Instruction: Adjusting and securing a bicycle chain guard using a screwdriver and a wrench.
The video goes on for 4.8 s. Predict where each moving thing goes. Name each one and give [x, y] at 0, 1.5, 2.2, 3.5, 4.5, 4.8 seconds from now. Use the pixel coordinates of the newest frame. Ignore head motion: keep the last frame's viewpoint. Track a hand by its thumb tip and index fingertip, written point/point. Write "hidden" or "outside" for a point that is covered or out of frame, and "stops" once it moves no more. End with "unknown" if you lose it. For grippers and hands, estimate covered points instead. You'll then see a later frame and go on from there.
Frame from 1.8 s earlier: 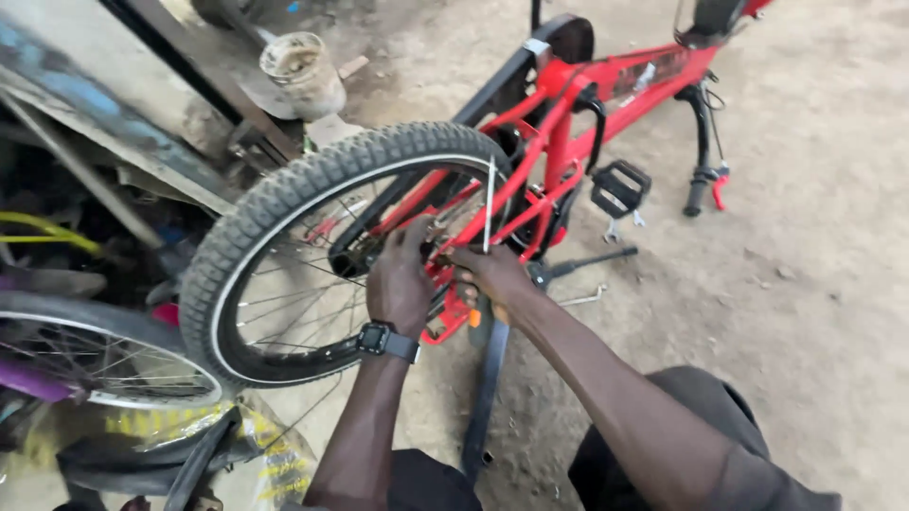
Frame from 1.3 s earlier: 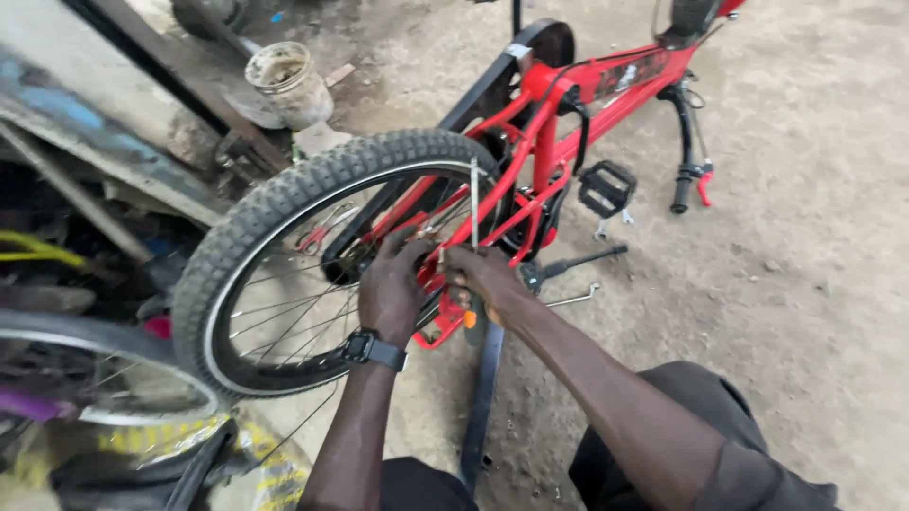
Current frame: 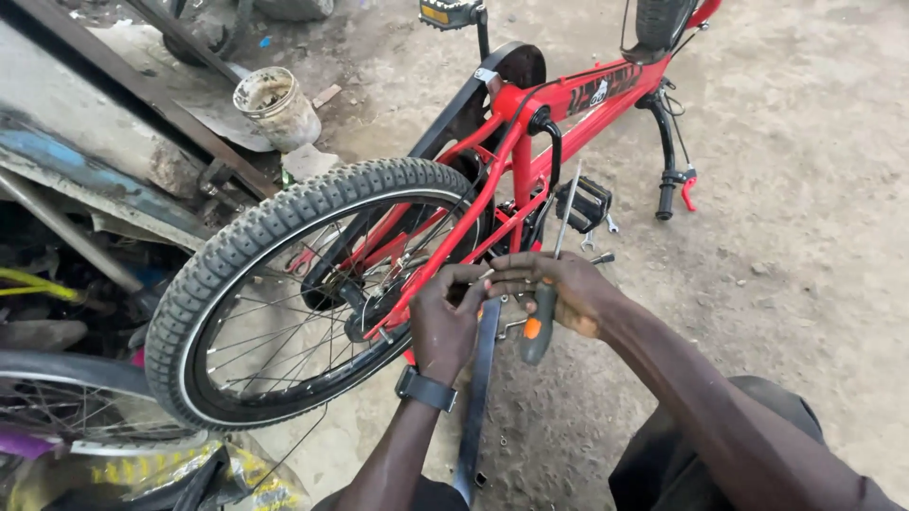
screwdriver with grey and orange handle: [551, 273] [554, 277] [486, 278] [455, 254] stops
left hand: [483, 285]/[484, 275] [525, 280]/[521, 278] [426, 292]/[431, 291] [416, 281]/[425, 284] [424, 288]/[438, 291] [423, 289]/[444, 292]
right hand: [532, 280]/[496, 265] [526, 267]/[501, 227] [450, 281]/[446, 274] [426, 266]/[423, 253] [439, 273]/[425, 276] [430, 280]/[424, 281]

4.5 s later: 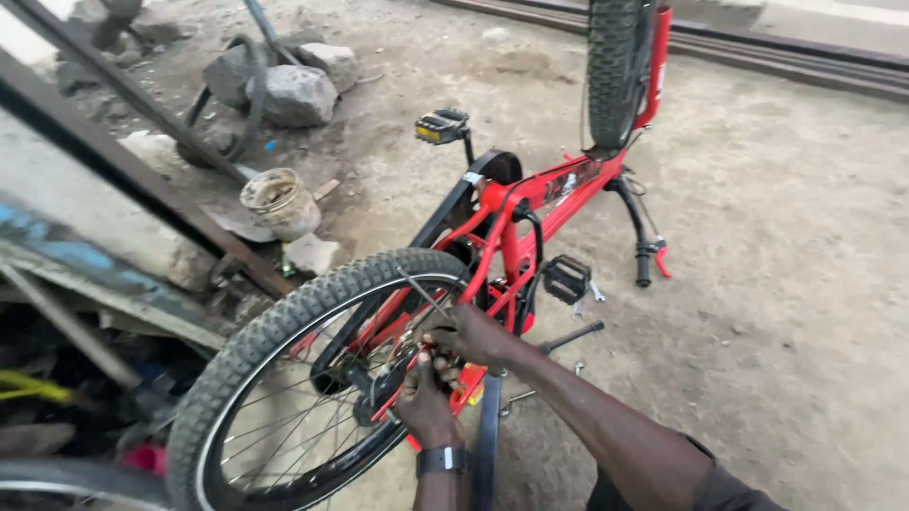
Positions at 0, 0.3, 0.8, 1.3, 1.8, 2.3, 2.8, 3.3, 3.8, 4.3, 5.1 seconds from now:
right hand: [433, 341]/[421, 344] [425, 348]/[419, 349] [412, 339]/[408, 336] [416, 345]/[411, 337] [423, 344]/[419, 335] [417, 349]/[415, 348] [414, 347]/[412, 349] [420, 341]/[419, 336] [423, 341]/[418, 339] [426, 344]/[416, 347] [433, 341]/[422, 349]

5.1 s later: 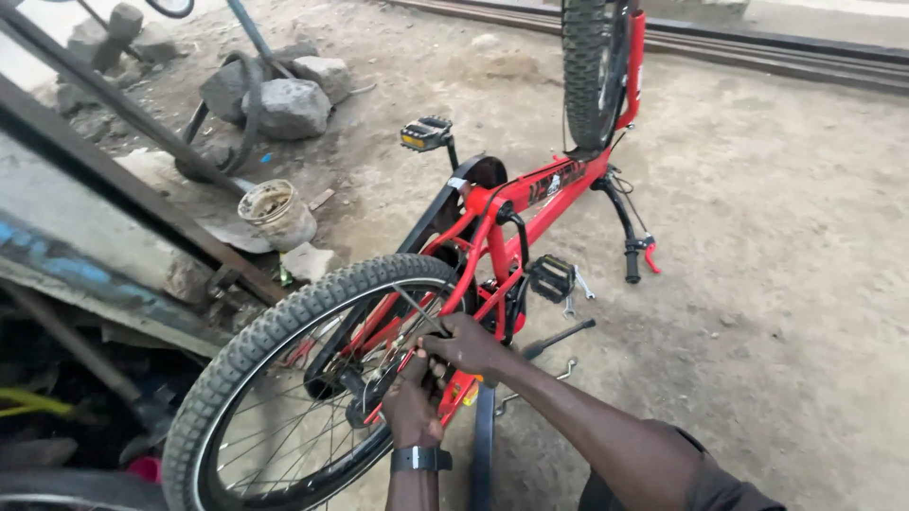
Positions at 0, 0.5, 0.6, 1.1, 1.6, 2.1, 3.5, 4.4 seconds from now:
screwdriver with grey and orange handle: [440, 328] [443, 329] [441, 330] [432, 326] [432, 335] [427, 339] hidden [560, 416]
left hand: [417, 353]/[423, 361] [417, 353]/[422, 357] [417, 350]/[424, 354] [413, 354]/[419, 363] [408, 351]/[417, 353] [401, 355]/[409, 359] [497, 338]/[500, 334] [407, 428]/[405, 419]
right hand: [423, 344]/[413, 351] [428, 343]/[414, 347] [428, 344]/[413, 347] [428, 347]/[412, 345] [436, 347]/[415, 341] [428, 351]/[413, 346] [559, 387]/[558, 383] [579, 305]/[583, 298]

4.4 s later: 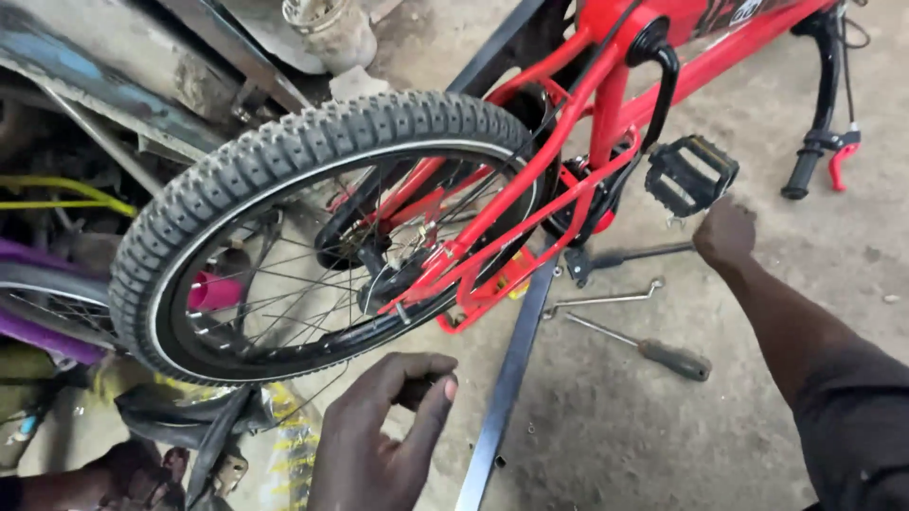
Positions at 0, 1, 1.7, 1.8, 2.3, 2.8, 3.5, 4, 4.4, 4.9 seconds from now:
small silver open-ended wrench: hidden hidden hidden [531, 339] [412, 331] [408, 307] [398, 305] [380, 289] [384, 283] [344, 281]
left hand: [449, 390]/[448, 372] [382, 296]/[364, 275] [389, 282]/[393, 274] [395, 285]/[399, 277] [389, 296]/[402, 284] [382, 286]/[399, 267] stops
right hand: [711, 222]/[720, 213] [684, 255]/[690, 253] [620, 306]/[617, 299] [552, 341]/[536, 330] [467, 321]/[450, 306] [458, 295]/[454, 293] [445, 293]/[438, 278] [432, 259]/[436, 246] [429, 251]/[444, 238] [398, 261]/[398, 240]

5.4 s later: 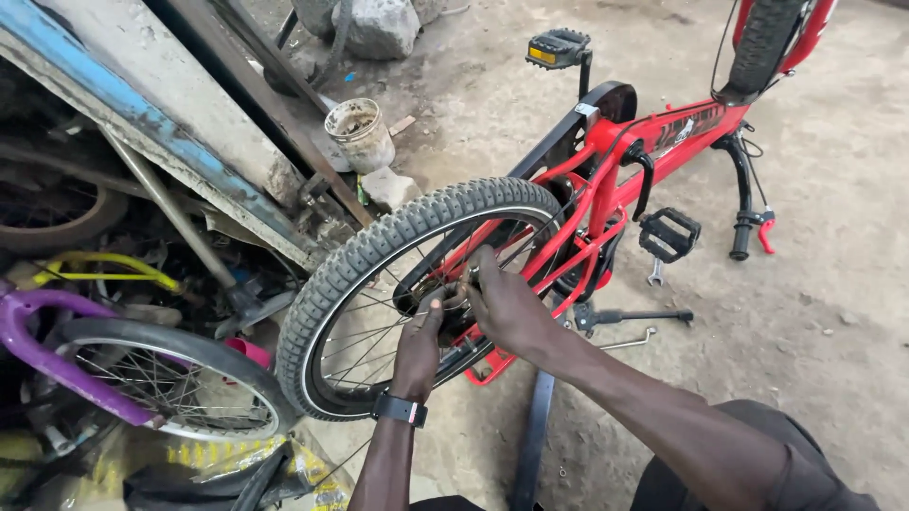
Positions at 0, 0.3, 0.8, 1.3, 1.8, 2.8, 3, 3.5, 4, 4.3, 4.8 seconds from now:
small silver open-ended wrench: [467, 282] [463, 287] [452, 288] [447, 288] [479, 285] [533, 281] [499, 329] [485, 325] [492, 321] [511, 294] [506, 298]
left hand: [438, 296]/[454, 286] [437, 303]/[456, 300] [437, 295]/[458, 296] [442, 289]/[461, 293] [459, 296]/[460, 282] [480, 303]/[484, 288] [453, 314]/[464, 293] [458, 315]/[473, 296] [464, 316]/[466, 302] [471, 314]/[471, 292] [464, 301]/[474, 296]
right hand: [466, 290]/[469, 275] [462, 292]/[465, 281] [456, 296]/[461, 281] [454, 294]/[455, 262] [459, 284]/[450, 264] [557, 296]/[555, 287] [511, 347]/[502, 326] [490, 337]/[483, 336] [499, 334]/[494, 331] [521, 305]/[513, 301] [522, 305]/[515, 299]

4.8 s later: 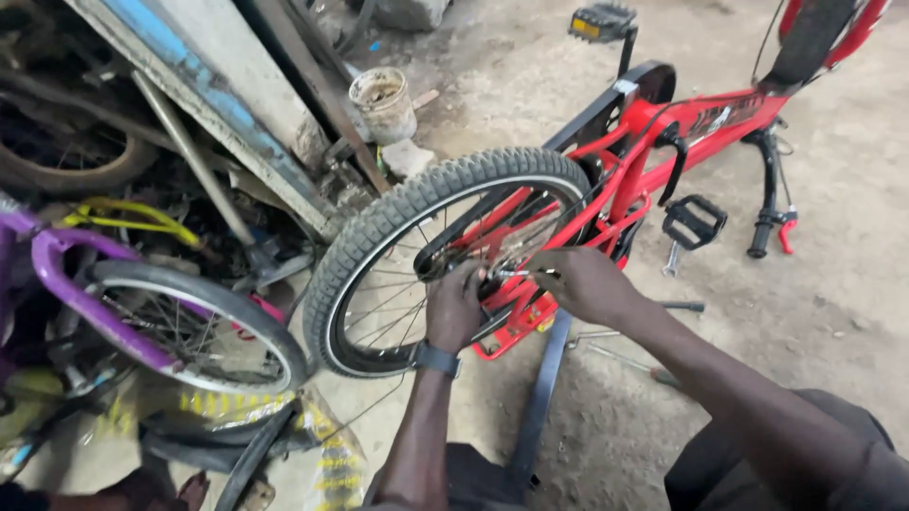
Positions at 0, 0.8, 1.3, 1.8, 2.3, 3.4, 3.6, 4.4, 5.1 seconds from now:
small silver open-ended wrench: [523, 273] [494, 249] hidden hidden hidden hidden hidden hidden hidden
left hand: [479, 275]/[489, 270] [477, 277]/[492, 268] [490, 273]/[489, 268] [494, 278]/[491, 279] [493, 285]/[491, 288] [491, 285]/[496, 294] [483, 277]/[490, 268] [482, 273]/[492, 264] [480, 276]/[485, 270]
right hand: [538, 279]/[531, 274] [507, 257]/[508, 251] [483, 257]/[480, 252] [467, 264]/[476, 262] [471, 260]/[480, 261] [488, 269]/[484, 256] [481, 255]/[497, 251] [502, 245]/[515, 244] [504, 248]/[513, 247]

